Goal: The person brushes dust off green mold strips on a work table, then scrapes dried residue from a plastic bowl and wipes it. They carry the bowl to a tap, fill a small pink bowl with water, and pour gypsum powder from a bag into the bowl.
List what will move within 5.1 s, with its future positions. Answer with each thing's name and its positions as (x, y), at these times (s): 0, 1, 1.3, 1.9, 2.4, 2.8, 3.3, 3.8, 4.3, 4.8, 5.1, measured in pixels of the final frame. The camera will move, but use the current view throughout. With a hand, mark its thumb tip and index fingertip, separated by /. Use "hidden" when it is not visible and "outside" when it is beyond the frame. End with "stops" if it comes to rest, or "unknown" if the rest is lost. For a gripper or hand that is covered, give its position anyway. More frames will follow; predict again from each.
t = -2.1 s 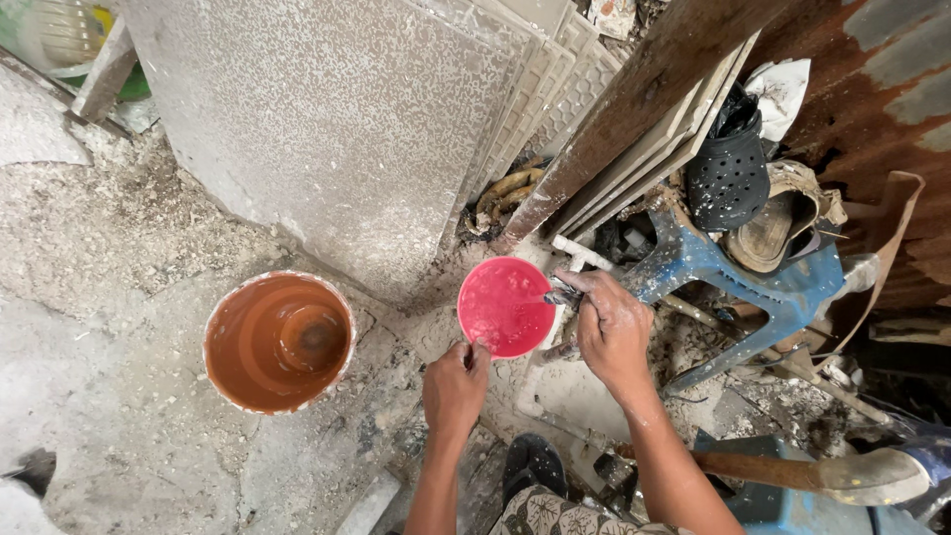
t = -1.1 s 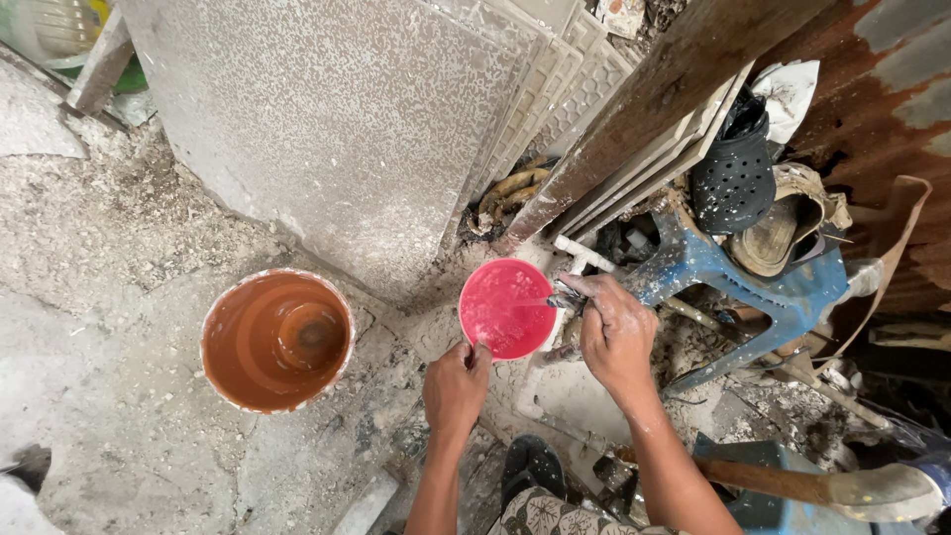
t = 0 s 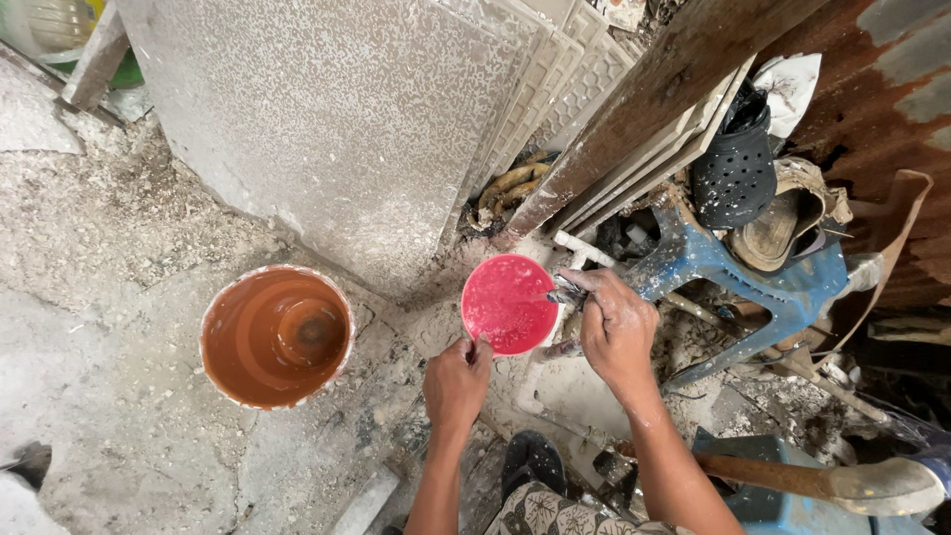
pink plastic dipper bowl: (510, 305) (506, 304) (505, 303) (505, 302) (505, 302) (503, 300) (503, 302) (505, 302) (498, 301) (416, 307) (300, 349)
metal tap with handle: (568, 293) (567, 293) (567, 293) (567, 295) (567, 295) (567, 295) (567, 295) (568, 295) (573, 297) (598, 307) (598, 307)
left hand: (485, 341)/(482, 355) (483, 341)/(479, 353) (480, 342)/(481, 361) (481, 341)/(480, 359) (481, 342)/(480, 358) (482, 340)/(478, 361) (480, 340)/(478, 356) (482, 341)/(478, 357) (476, 341)/(472, 358) (397, 350)/(399, 370) (310, 391)/(314, 412)
right hand: (599, 298)/(567, 270) (598, 298)/(567, 270) (600, 299)/(566, 272) (599, 298)/(566, 272) (599, 299)/(566, 273) (597, 298)/(566, 273) (598, 299)/(566, 274) (600, 301)/(567, 278) (613, 314)/(589, 332) (547, 390)/(534, 396) (386, 339)/(378, 330)

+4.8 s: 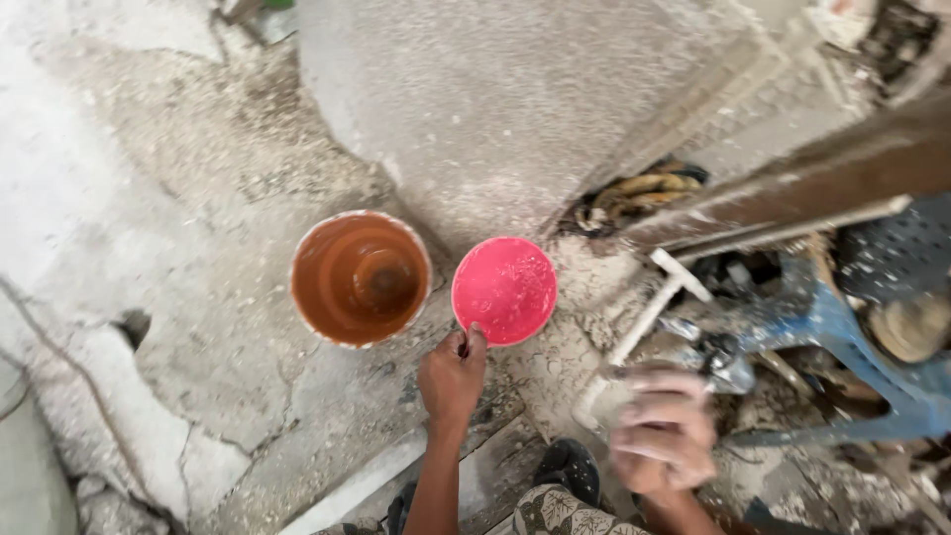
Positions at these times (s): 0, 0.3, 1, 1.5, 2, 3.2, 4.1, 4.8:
pink plastic dipper bowl: (504, 291) (384, 300) (277, 345) (280, 301) (466, 244) (616, 307) (605, 307) (594, 300)
metal tap with handle: (719, 361) (719, 361) (719, 361) (719, 361) (719, 361) (690, 326) (684, 322) (681, 319)
left hand: (475, 329)/(471, 348) (385, 344)/(382, 364) (309, 375)/(303, 394) (327, 342)/(313, 342) (462, 307)/(449, 294) (578, 343)/(557, 340) (567, 336)/(550, 342) (557, 330)/(543, 342)
right hand: (637, 423)/(619, 424) (463, 313)/(456, 301) (407, 309)/(412, 306) (462, 309)/(463, 292) (713, 377)/(730, 330) (684, 308)/(690, 289) (692, 309)/(686, 292) (693, 307)/(688, 294)

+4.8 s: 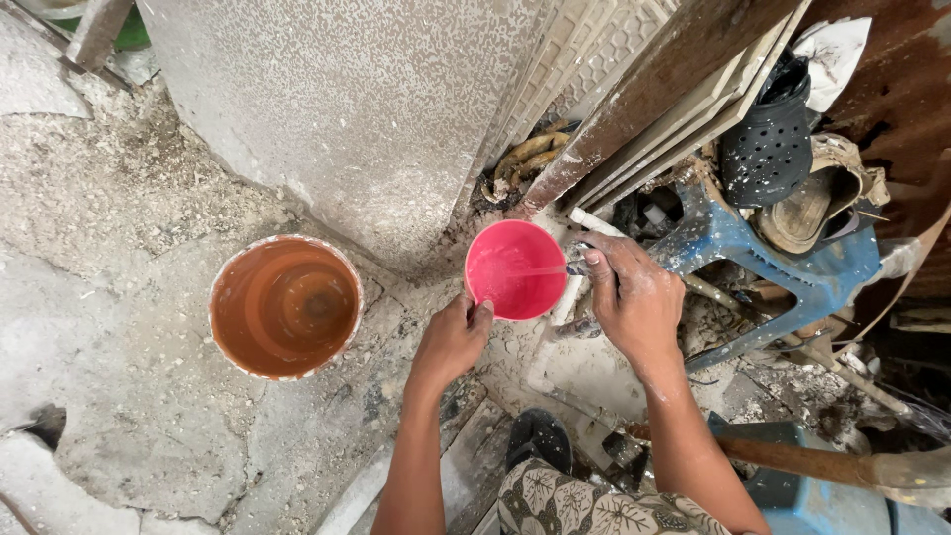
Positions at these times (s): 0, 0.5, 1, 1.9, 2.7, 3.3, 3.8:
right hand: (589, 248)/(584, 238) (593, 249)/(586, 237) (608, 251)/(597, 230) (624, 268)/(592, 241) (626, 270)/(592, 242) (625, 268)/(589, 250) (627, 270)/(591, 262)

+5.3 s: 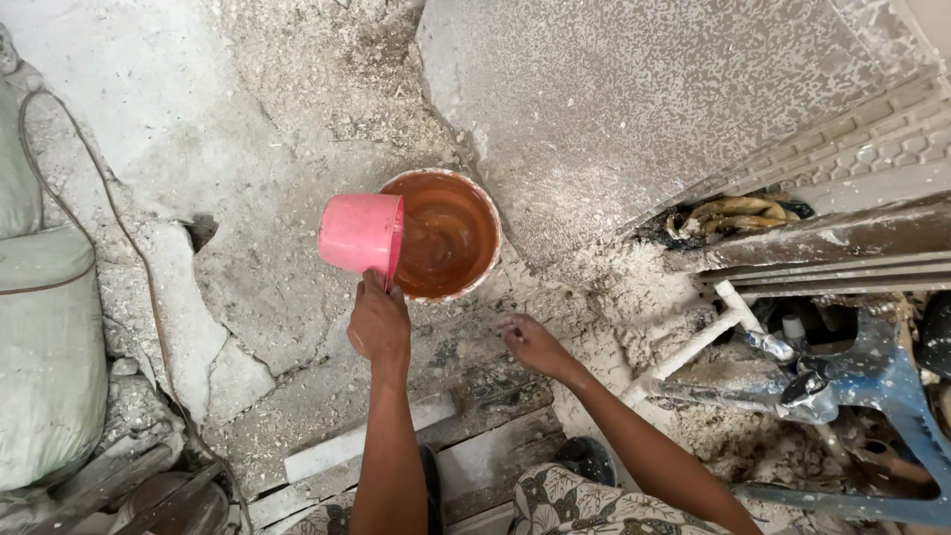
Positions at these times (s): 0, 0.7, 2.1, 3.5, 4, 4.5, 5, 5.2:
pink plastic dipper bowl: (363, 235) (552, 141) hidden hidden hidden hidden hidden hidden
left hand: (395, 287)/(380, 280) (525, 224)/(532, 202) (384, 232)/(374, 242) unknown
right hand: (499, 330)/(492, 323) (642, 330)/(631, 312) (459, 215)/(466, 224) unknown

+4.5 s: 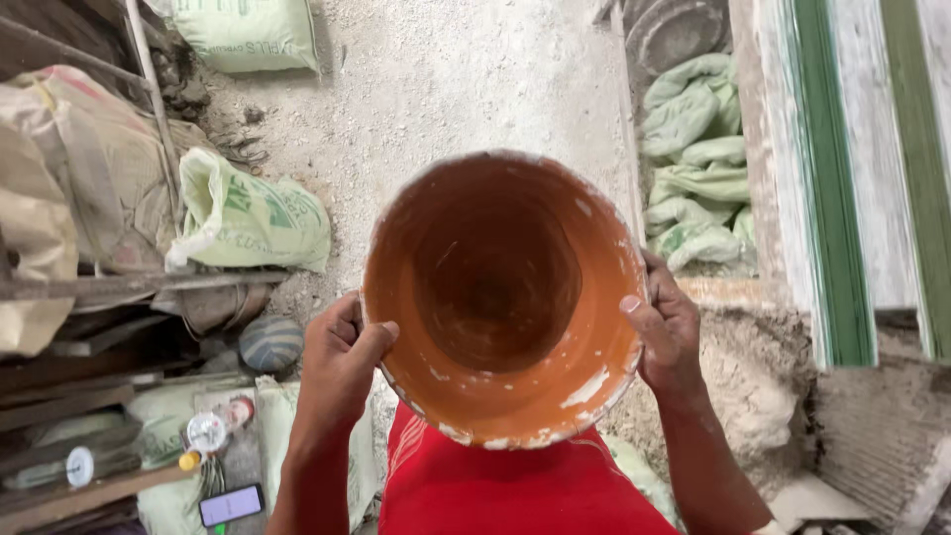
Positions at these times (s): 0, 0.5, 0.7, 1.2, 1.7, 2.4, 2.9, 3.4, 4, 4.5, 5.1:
orange plastic bowl: (504, 299) outside outside outside outside outside outside outside stops
left hand: (388, 323)/(399, 311) outside outside outside outside outside outside outside outside outside outside
right hand: (633, 303)/(619, 290) outside outside outside outside outside outside outside outside outside outside

